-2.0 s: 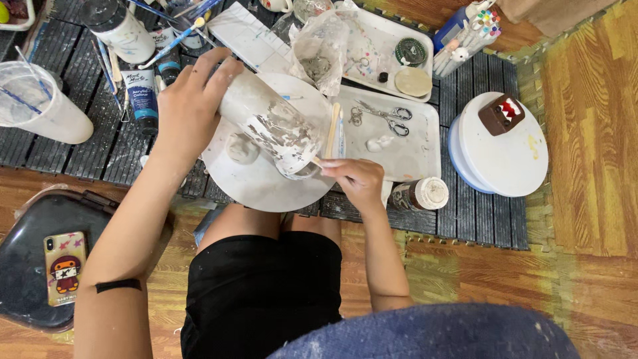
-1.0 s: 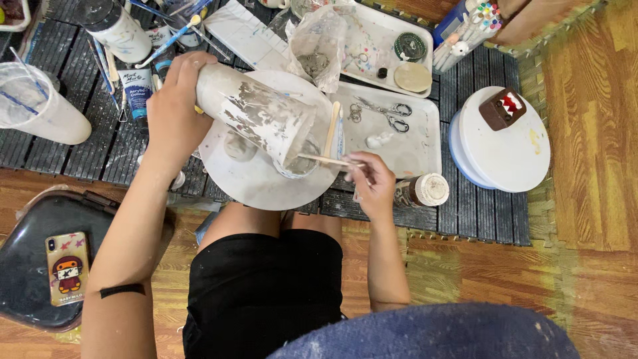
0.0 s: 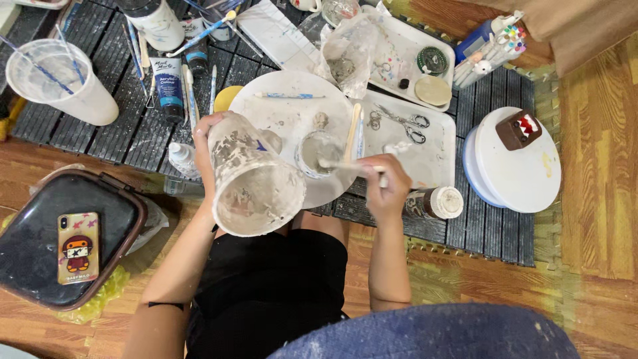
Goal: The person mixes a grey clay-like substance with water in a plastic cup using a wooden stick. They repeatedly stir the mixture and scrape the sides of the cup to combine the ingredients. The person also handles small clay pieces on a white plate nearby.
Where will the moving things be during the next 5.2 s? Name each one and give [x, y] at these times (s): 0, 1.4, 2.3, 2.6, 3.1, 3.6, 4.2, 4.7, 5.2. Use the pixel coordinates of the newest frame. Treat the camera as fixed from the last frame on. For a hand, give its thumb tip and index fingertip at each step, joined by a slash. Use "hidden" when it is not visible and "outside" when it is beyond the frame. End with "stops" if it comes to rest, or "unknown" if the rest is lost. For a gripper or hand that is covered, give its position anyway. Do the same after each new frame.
large clay-smeared plastic cup: [253, 177] [263, 200] [266, 194] stops
wooden stirring stick: [349, 166] [345, 154] [344, 156] [337, 159] [343, 151] [346, 162] [350, 158] [346, 158] [343, 158]
left hand: [244, 139]/[221, 119] [265, 203]/[256, 168] [269, 209]/[257, 166] [264, 203]/[255, 169] [265, 200]/[255, 165] stops
right hand: [367, 160]/[364, 161] [358, 153]/[352, 152] [354, 149]/[344, 150] [353, 152]/[347, 154] [358, 151]/[349, 155] [360, 153]/[352, 157] [369, 142]/[358, 151] [364, 150]/[355, 153] [356, 145]/[348, 153]

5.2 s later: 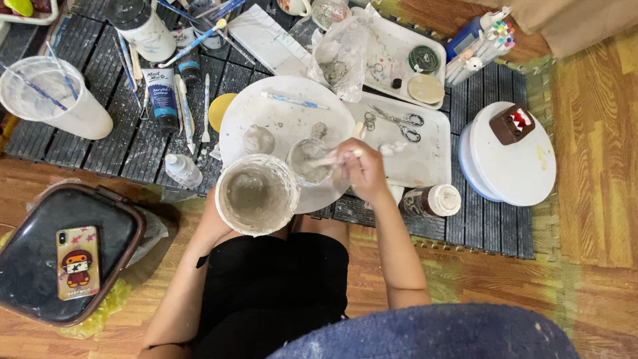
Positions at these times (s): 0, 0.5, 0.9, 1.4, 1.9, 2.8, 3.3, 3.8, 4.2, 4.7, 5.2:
wooden stirring stick: [334, 160] [337, 157] [343, 148] [338, 152] [342, 154] [337, 162] [342, 156] [343, 156] [343, 155] [347, 149] [336, 164]
right hand: [345, 146]/[338, 154] [344, 147]/[334, 155] [350, 139]/[347, 149] [364, 139]/[355, 144] [360, 151]/[353, 151] [349, 156]/[344, 159] [352, 152]/[347, 155] [359, 144]/[354, 148] [353, 154]/[347, 152] [368, 150]/[359, 148] [361, 156]/[348, 159]

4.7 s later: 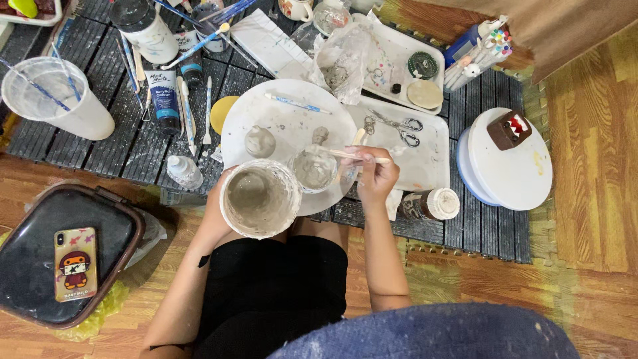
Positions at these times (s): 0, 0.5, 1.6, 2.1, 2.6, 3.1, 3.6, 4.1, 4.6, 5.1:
wooden stirring stick: [349, 155] [338, 168] [332, 176] [340, 170] [336, 178] [336, 176] [346, 162] [339, 168] [345, 161] [339, 167]
right hand: [369, 155]/[361, 153] [362, 161]/[350, 164] [354, 163]/[343, 170] [359, 160]/[344, 170] [343, 165]/[336, 175] [342, 162]/[334, 171] [348, 151]/[338, 163] [342, 153]/[330, 165] [344, 149]/[337, 165] [345, 155]/[338, 166]

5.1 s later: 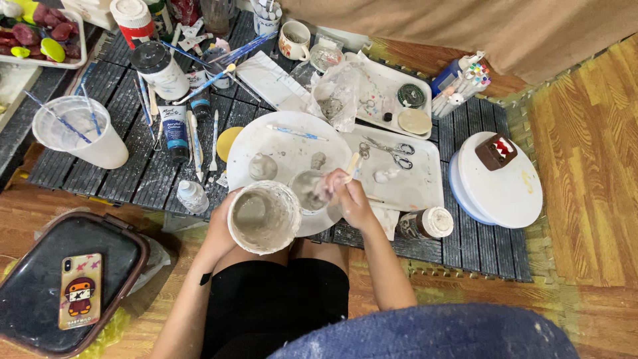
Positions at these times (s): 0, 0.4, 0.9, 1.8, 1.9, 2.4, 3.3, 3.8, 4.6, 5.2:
large clay-smeared plastic cup: [264, 216] [264, 217] [263, 216] [206, 202] [140, 215] [89, 176] [108, 171] stops
small grey clay lump: [318, 161] [318, 161] [318, 161] [318, 161] [318, 161] [318, 161] [318, 161] [318, 161] [374, 201] [323, 215]
small clear spray bottle: [192, 196] [192, 196] [192, 196] [192, 196] [192, 196] [192, 196] [186, 205] [181, 189] stops
left hand: [258, 219]/[250, 188] [259, 222]/[251, 190] [258, 222]/[250, 189] [242, 243]/[230, 207] [210, 248]/[192, 206] [151, 196]/[103, 194] [205, 214]/[171, 200] [207, 218]/[163, 210] [278, 231]/[267, 213] [297, 241]/[290, 225]
right hand: [341, 178]/[334, 189] [342, 179]/[333, 192] [341, 175]/[336, 185] [354, 183]/[343, 191] [357, 183]/[347, 186] [311, 220]/[350, 184] [310, 214]/[336, 172] [333, 188]/[342, 167] [394, 191]/[376, 202] [324, 220]/[318, 208]

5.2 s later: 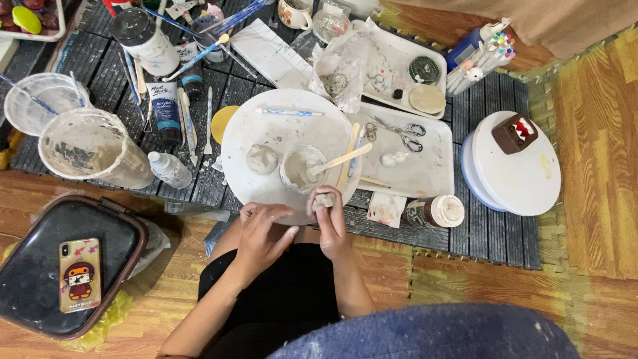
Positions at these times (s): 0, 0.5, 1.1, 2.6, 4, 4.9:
small grey clay lump: [323, 201] [322, 222] [304, 222] [354, 208] [381, 192] [375, 200]
left hand: [296, 228]/[287, 212] [316, 241]/[317, 214] [304, 235]/[302, 223] [259, 211]/[257, 204] [326, 237]/[331, 220] [341, 231]/[351, 198]
right hand: [323, 207]/[318, 193] [326, 224]/[314, 223] [306, 233]/[299, 208] [374, 197]/[364, 197] [404, 187]/[395, 191] [401, 185]/[385, 204]

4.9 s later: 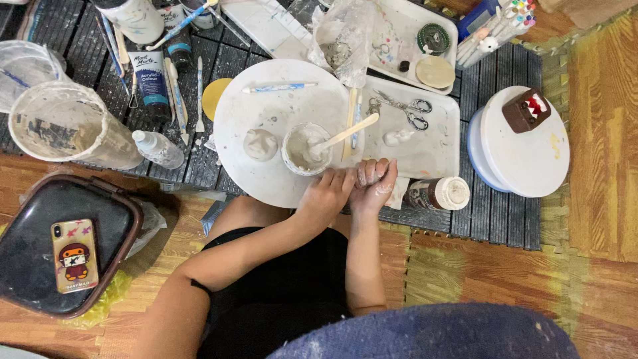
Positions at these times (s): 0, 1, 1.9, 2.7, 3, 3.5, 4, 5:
small cup of grey clay slip: [307, 149] [307, 149] [307, 149] [286, 137] [287, 145] [324, 120] [314, 116] [314, 116]
small grey clay lump: [371, 175] hidden hidden [335, 167] [335, 172] [344, 165] [348, 154] [302, 156]
wooden stick and blue sculpting tool: [352, 123] [352, 123] [381, 147] [369, 145] stops
left hand: [334, 207]/[345, 172] [356, 212]/[352, 191] [263, 170]/[257, 165] [294, 174]/[259, 130] [301, 167]/[260, 129] [337, 144]/[312, 104] [302, 179]/[286, 144] [285, 168]/[293, 149]
right hand: [399, 160]/[381, 179] [406, 189]/[382, 208] [372, 151]/[377, 155] [322, 166]/[335, 152] [327, 163]/[324, 159] [333, 158]/[331, 166] [345, 157]/[337, 154] [294, 161]/[298, 140]

